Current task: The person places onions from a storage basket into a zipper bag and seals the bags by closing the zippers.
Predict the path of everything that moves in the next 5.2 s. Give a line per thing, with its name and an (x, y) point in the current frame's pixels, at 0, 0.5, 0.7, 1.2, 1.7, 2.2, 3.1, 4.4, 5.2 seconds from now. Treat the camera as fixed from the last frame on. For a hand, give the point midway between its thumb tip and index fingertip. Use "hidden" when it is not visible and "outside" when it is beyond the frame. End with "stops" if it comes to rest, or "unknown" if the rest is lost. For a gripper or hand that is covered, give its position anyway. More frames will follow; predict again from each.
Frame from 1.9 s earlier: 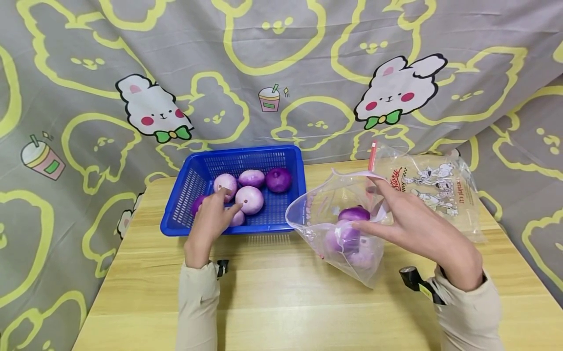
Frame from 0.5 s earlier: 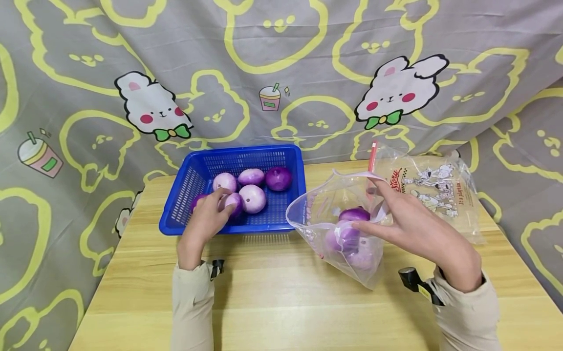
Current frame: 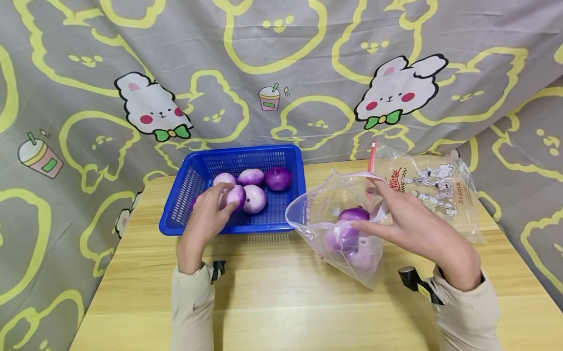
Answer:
clear zipper bag with pink zipper: (339, 226) (339, 226) (339, 226) (339, 227) (337, 229) (344, 239) (340, 240) (347, 215) (331, 218)
pale purple and white onion: (234, 198) (236, 195) (237, 194) (244, 191) (268, 197) (309, 220) (314, 227) (325, 209) (324, 211)
left hand: (234, 194) (238, 192) (240, 193) (245, 194) (271, 203) (310, 229) (325, 228) (318, 217) (291, 211)
right hand: (361, 201) (362, 201) (362, 201) (361, 203) (356, 205) (349, 214) (343, 222) (370, 194) (363, 210)

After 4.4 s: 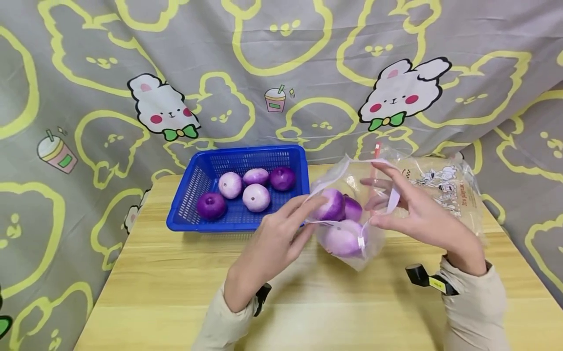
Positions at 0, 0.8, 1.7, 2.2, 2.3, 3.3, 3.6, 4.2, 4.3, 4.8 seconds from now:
clear zipper bag with pink zipper: (349, 213) (334, 215) (327, 211) (330, 212) (330, 212) (333, 213) (333, 214) (332, 216) stops
left hand: (321, 214) (294, 207) (243, 183) (228, 183) (227, 183) (210, 199) (214, 206) (215, 208) (214, 207) (210, 202)
right hand: (373, 193) (365, 208) (355, 208) (358, 209) (358, 209) (362, 210) (361, 212) stops

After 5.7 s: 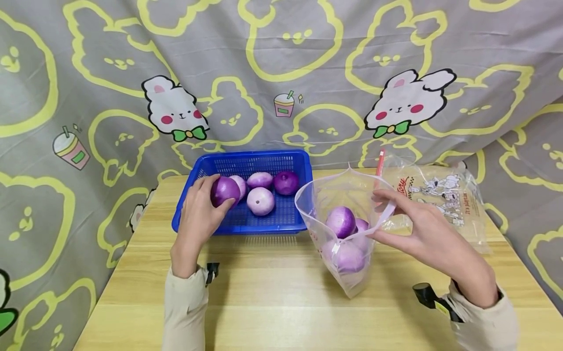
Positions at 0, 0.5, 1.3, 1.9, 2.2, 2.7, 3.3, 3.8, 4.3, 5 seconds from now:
clear zipper bag with pink zipper: (345, 227) (345, 228) (339, 233) (337, 240) (339, 243) (339, 243) (337, 229) (343, 238) (350, 227) (354, 222)
dark purple onion: (225, 192) (232, 189) (240, 188) (276, 200) (300, 216) (306, 223) (326, 223) (335, 238) (340, 228) (345, 226)
left hand: (225, 189) (233, 187) (241, 187) (271, 204) (295, 218) (300, 221) (302, 237) (312, 228) (312, 224) (272, 195)
right hand: (373, 214) (372, 213) (368, 217) (359, 223) (359, 224) (362, 224) (366, 218) (369, 233) (383, 221) (390, 214)

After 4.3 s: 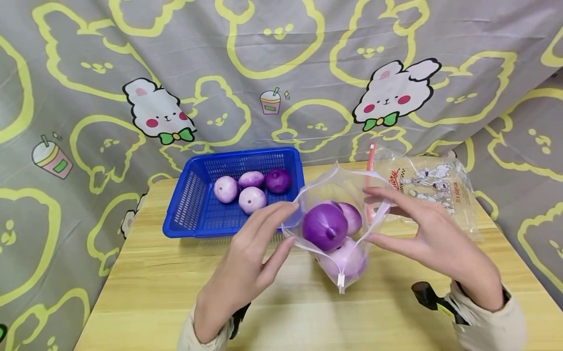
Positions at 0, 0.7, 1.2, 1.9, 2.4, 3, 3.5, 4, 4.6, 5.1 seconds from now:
clear zipper bag with pink zipper: (335, 224) (341, 219) (342, 217) (364, 233) (360, 235) (358, 237) (345, 238) (343, 234) (339, 225) (340, 223)
dark purple onion: (325, 226) (331, 223) (333, 221) (354, 242) (351, 245) (349, 245) (338, 246) (336, 240) (331, 228) (332, 227)
purple onion with white base: (252, 200) (252, 200) (252, 200) (258, 201) (260, 201) (260, 202) (257, 206) (257, 195) (265, 184) (282, 184)
left hand: (296, 223) (258, 195) (255, 195) (257, 196) (259, 198) (256, 198) (256, 203) (259, 192) (265, 183) (277, 189)
right hand: (369, 217) (376, 208) (377, 206) (377, 207) (383, 202) (379, 211) (360, 206) (360, 200) (358, 191) (359, 190)

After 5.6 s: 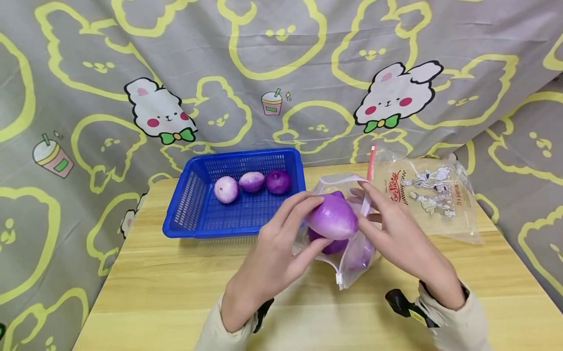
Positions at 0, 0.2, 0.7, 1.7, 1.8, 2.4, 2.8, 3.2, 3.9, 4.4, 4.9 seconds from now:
clear zipper bag with pink zipper: (345, 236) (345, 239) (340, 234) (372, 253) (374, 252) (381, 247) (383, 268) (356, 260) (343, 257) (319, 272) (292, 265)
dark purple onion: (326, 243) (326, 245) (324, 247) (364, 269) (366, 268) (388, 251) (394, 260) (365, 251) (350, 245) hidden hidden
purple onion with white base: (333, 217) (332, 218) (338, 224) (359, 241) (361, 240) (349, 226) (341, 271) (315, 261) (305, 259) (268, 270) (259, 263)
left hand: (327, 221) (329, 221) (325, 219) (333, 219) (332, 218) (316, 222) (311, 236) (284, 220) (262, 217) (358, 241) (355, 239)
right hand: (356, 197) (359, 200) (364, 197) (378, 217) (388, 226) (456, 252) (453, 238) (432, 237) (417, 225) (375, 250) (355, 248)

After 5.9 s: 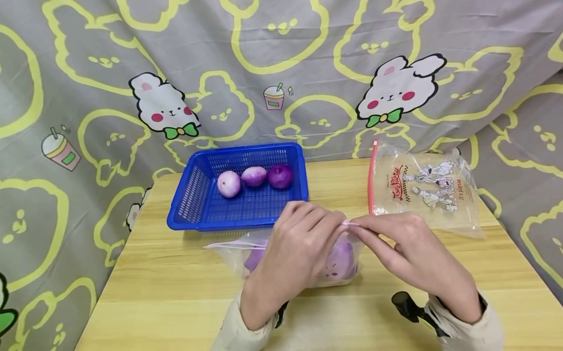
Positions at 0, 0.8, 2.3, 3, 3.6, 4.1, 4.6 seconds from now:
clear zipper bag with pink zipper: (290, 256) (313, 252) (327, 244) (331, 239) (340, 234) (348, 229) (354, 224)
dark purple onion: hidden hidden (327, 237) (333, 234) (342, 228) (349, 224) (359, 217)
purple onion with white base: (256, 259) hidden hidden hidden (303, 242) (308, 238) (318, 234)
left hand: (347, 225) (336, 219) (324, 214) (317, 213) (308, 208) (300, 208) (290, 207)
right hand: (354, 234) (367, 227) (390, 210) (398, 202) (408, 196) (416, 188) (427, 181)

